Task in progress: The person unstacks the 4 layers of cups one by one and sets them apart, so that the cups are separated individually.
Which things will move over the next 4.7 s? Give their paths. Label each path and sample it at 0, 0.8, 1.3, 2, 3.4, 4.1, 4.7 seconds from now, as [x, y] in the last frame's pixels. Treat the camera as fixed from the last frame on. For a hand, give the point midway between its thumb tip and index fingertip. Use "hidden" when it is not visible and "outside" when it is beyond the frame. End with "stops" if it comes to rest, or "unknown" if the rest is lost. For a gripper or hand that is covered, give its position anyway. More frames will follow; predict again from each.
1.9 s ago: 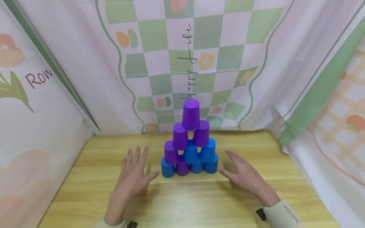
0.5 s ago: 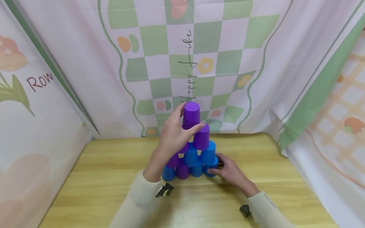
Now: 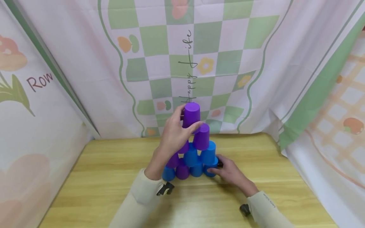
purple plastic cup: [192, 117] [184, 120] [171, 126] [152, 133] [126, 149] [119, 156] [108, 162]
left hand: [203, 114] [196, 117] [181, 124] [162, 129] [133, 147] [126, 154] [114, 162]

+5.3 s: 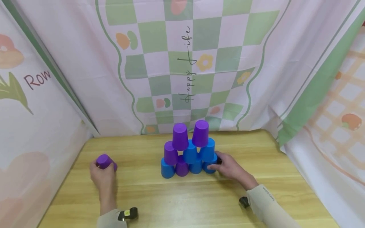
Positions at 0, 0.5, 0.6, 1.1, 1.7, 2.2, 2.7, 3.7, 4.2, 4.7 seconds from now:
left hand: [113, 163] [113, 164] [113, 164] [111, 162] [110, 153] [124, 143] [151, 137] [181, 132] [188, 131] [189, 131]

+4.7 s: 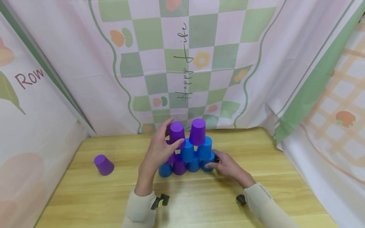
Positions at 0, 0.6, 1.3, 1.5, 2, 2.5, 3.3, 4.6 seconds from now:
purple plastic cup: [177, 135] [177, 135] [177, 134] [177, 135] [174, 135] [167, 137] [149, 137] [133, 147]
left hand: [186, 129] [187, 130] [186, 130] [186, 130] [183, 131] [176, 132] [157, 132] [141, 142]

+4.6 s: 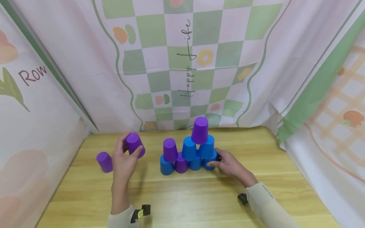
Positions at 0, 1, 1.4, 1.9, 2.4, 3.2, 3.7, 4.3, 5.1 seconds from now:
purple plastic cup: [135, 145] [126, 152] [125, 153] [123, 155] [124, 156] stops
left hand: [144, 140] [133, 148] [133, 149] [131, 152] [130, 152] [130, 154] [129, 154] [128, 155] [125, 151]

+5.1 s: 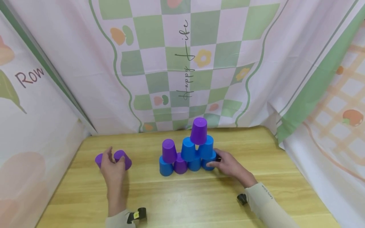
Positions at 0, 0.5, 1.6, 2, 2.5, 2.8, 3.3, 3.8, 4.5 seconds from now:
left hand: [124, 152] [121, 145] [162, 131] [191, 129] [205, 126] [207, 125] [209, 126] [208, 127] [203, 129]

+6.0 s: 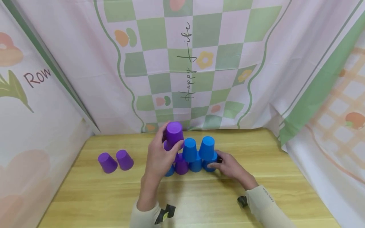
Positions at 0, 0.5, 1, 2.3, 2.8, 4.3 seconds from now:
purple plastic cup: [175, 135] [164, 137] [146, 138] [142, 149] [142, 151] [142, 154]
left hand: [184, 132] [172, 133] [154, 133] [150, 144] [150, 147] [148, 149]

